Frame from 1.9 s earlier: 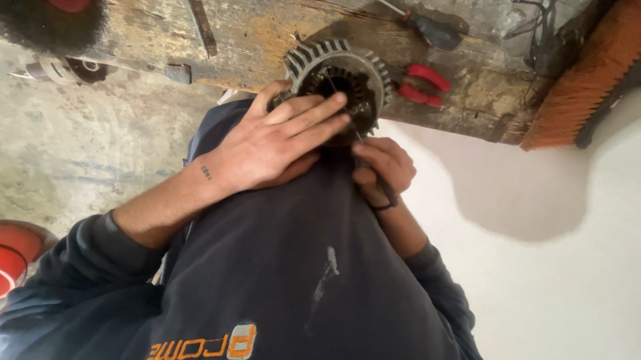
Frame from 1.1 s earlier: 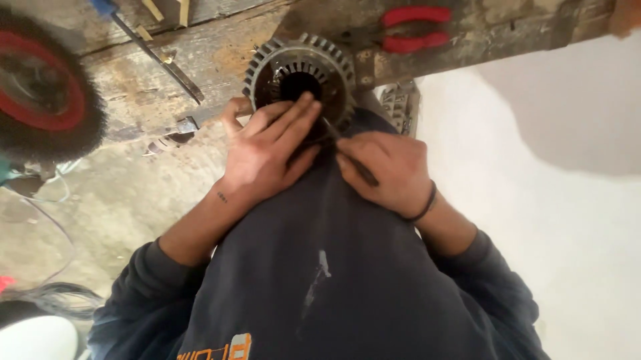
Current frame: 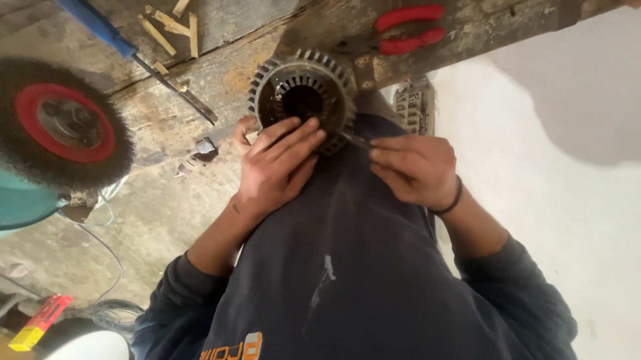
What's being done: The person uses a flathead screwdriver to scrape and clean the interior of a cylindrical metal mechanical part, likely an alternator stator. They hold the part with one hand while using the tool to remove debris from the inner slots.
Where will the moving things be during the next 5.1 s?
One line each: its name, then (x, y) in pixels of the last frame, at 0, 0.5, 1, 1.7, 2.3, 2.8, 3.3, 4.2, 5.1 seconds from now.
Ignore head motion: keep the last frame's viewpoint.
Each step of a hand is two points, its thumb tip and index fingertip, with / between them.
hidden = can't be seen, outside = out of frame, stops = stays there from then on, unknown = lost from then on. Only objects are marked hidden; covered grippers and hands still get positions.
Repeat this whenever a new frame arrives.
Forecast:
black-handled knife: (356, 140) (341, 130) (337, 128) (347, 136) (343, 137) (347, 143) (347, 132) (345, 128) (358, 125)
left hand: (315, 156)/(320, 133) (315, 157)/(321, 132) (313, 157)/(319, 133) (313, 157)/(317, 138) (310, 159)/(312, 140) (311, 154)/(313, 132) (277, 136)/(257, 99) (263, 75)/(272, 45) (266, 78)/(270, 49)
right hand: (374, 163)/(377, 157) (356, 146)/(351, 120) (340, 134)/(351, 128) (360, 151)/(364, 138) (352, 146)/(356, 135) (360, 153)/(363, 141) (356, 141)/(359, 129) (354, 139)/(357, 122) (376, 138)/(378, 124)

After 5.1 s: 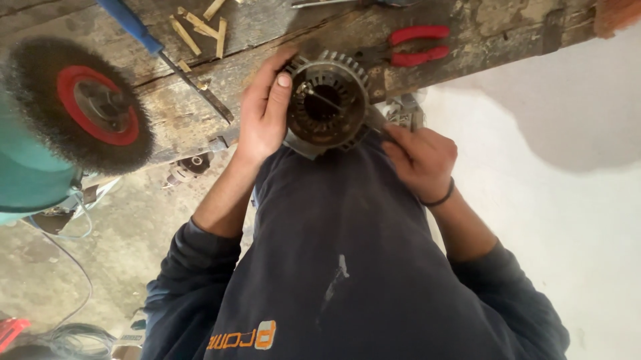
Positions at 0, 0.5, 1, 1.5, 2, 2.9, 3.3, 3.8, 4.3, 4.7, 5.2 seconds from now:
finned metal stator housing: (324, 103) (324, 116) (314, 133) (299, 144) (284, 151) (275, 149) (276, 147) (278, 145) (280, 151) (265, 159) (278, 151)
black-handled knife: (370, 127) (371, 131) (394, 126) (351, 127) (329, 164) (312, 171) (311, 166) (314, 166) (319, 165) (375, 50) (322, 55)
left hand: (287, 78)/(291, 51) (289, 109)/(295, 97) (282, 130)/(284, 115) (221, 118)/(211, 117) (240, 127)/(250, 110) (232, 126)/(242, 110) (230, 124)/(242, 108) (234, 124)/(245, 107) (236, 126)/(247, 110) (224, 137)/(217, 115) (273, 167)/(230, 141)
right hand: (387, 140)/(390, 126) (390, 142)/(391, 125) (408, 128)/(409, 111) (384, 135)/(360, 121) (353, 175)/(334, 159) (329, 181)/(313, 167) (335, 179)/(316, 164) (337, 176)/(318, 164) (340, 175)/(325, 159) (389, 93)/(391, 47) (367, 75)/(361, 42)

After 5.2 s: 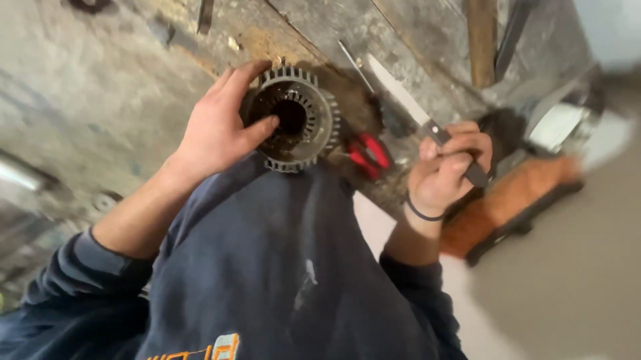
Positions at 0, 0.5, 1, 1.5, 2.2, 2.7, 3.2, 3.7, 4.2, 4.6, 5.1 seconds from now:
finned metal stator housing: (289, 117) (295, 124) (298, 119) (295, 119) (296, 122) (288, 128) (291, 109) (296, 113) (303, 118) stops
black-handled knife: (427, 122) (359, 101) (345, 79) (310, 67) (302, 60) (283, 89) (304, 181) (299, 175) (299, 174) (302, 172) (307, 172)
left hand: (275, 124)/(267, 63) (283, 119)/(272, 69) (284, 116)/(278, 68) (281, 116)/(276, 67) (279, 118)/(268, 74) (280, 117)/(273, 76) (285, 157)/(304, 133) (293, 164)/(300, 152) (290, 160)/(303, 151) (291, 159)/(309, 146) (293, 157)/(319, 140)
right hand: (452, 167)/(447, 142) (380, 95)/(384, 89) (367, 70)/(374, 64) (309, 43)/(335, 40) (267, 80)/(296, 66) (246, 96)/(282, 84) (295, 236)/(311, 205) (275, 203)/(298, 193) (284, 183)/(298, 186) (287, 185)/(300, 187) (288, 200)/(311, 191)

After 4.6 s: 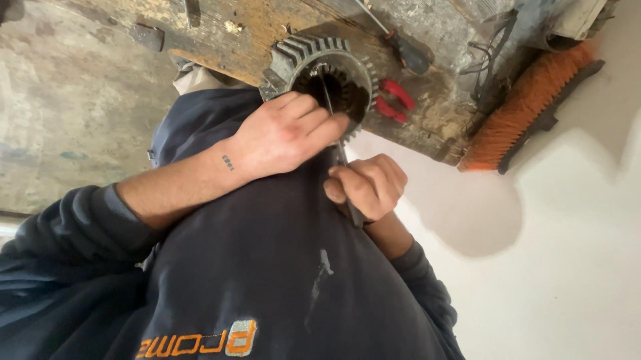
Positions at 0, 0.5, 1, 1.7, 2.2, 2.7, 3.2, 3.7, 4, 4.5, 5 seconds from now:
finned metal stator housing: (320, 86) (323, 86) (323, 85) (326, 86) (327, 87) (331, 90) (325, 101) (318, 105) (322, 100) (319, 103) (313, 95)
black-handled knife: (340, 152) (343, 150) (343, 149) (342, 152) (350, 147) (346, 163) (323, 157) (314, 160) (316, 170) (311, 169) (308, 162)
left hand: (322, 139)/(340, 120) (322, 136)/(350, 111) (322, 136)/(351, 112) (323, 137)/(352, 111) (323, 139)/(347, 118) (324, 142)/(346, 127) (307, 150)/(340, 135) (303, 156)/(326, 143) (301, 157)/(322, 147) (299, 158)/(319, 148) (295, 152)/(313, 141)
right hand: (326, 169)/(340, 169) (329, 185)/(350, 170) (329, 185)/(349, 172) (325, 180)/(351, 175) (328, 170)/(345, 158) (341, 184)/(353, 179) (315, 194)/(330, 171) (316, 189)/(322, 163) (310, 182)/(323, 161) (306, 183)/(320, 161) (307, 171)/(317, 153)

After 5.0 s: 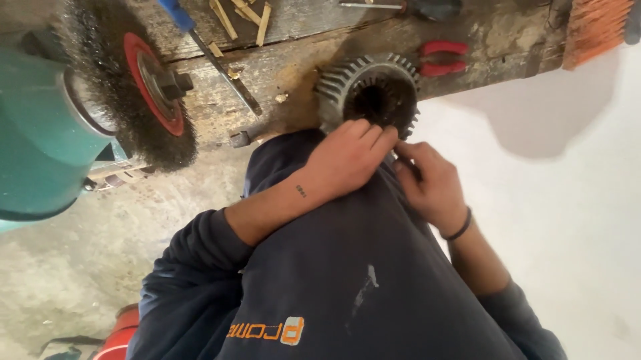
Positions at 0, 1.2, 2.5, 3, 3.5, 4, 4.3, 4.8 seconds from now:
finned metal stator housing: (368, 97) (359, 97) (350, 100) stops
black-handled knife: (397, 154) (382, 154) (377, 152) (374, 152) (378, 154) (380, 151) (375, 153) (371, 151)
left hand: (380, 153)/(391, 134) (373, 152)/(383, 132) (367, 161)/(378, 125) (371, 165)/(377, 130) (366, 163)/(379, 135) (368, 160)/(381, 131) (367, 162)/(376, 136) (364, 163)/(371, 129)
right hand: (401, 163)/(400, 142) (391, 168)/(387, 146) (388, 167)/(378, 143) (384, 165)/(377, 139) (389, 173)/(384, 148) (393, 168)/(384, 146) (384, 175)/(379, 149) (381, 165)/(376, 141)

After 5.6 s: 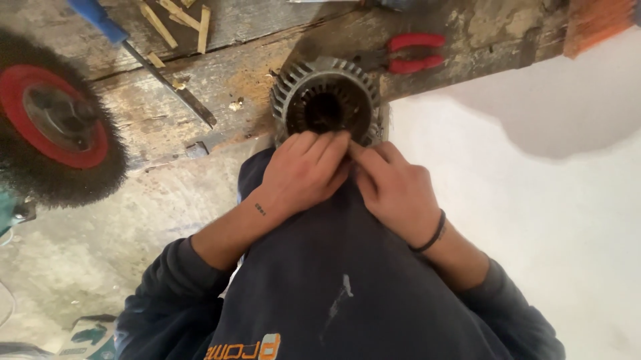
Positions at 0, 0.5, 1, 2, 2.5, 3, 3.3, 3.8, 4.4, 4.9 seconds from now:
finned metal stator housing: (325, 103) (321, 113) (326, 115) (360, 122) (361, 124) (359, 124) (349, 126) (351, 123) (345, 125) (342, 121)
black-handled knife: (349, 153) (324, 125) (368, 131) (407, 122) (409, 124) (403, 128) (393, 130) (392, 128) (388, 130) (395, 131)
left hand: (342, 163)/(347, 132) (325, 170)/(325, 160) (289, 95)/(301, 63) (328, 124)/(323, 102) (326, 121)/(324, 101) (324, 121)/(323, 100) (307, 118)/(313, 99) (312, 121)/(315, 102) (297, 121)/(304, 100) (289, 119)/(298, 98)
right hand: (358, 166)/(350, 143) (347, 141)/(344, 130) (407, 163)/(387, 135) (440, 120)/(429, 116) (442, 123)/(432, 119) (433, 129)/(422, 126) (415, 141)/(401, 132) (419, 143)/(402, 128) (412, 144)/(399, 131) (419, 146)/(408, 131)

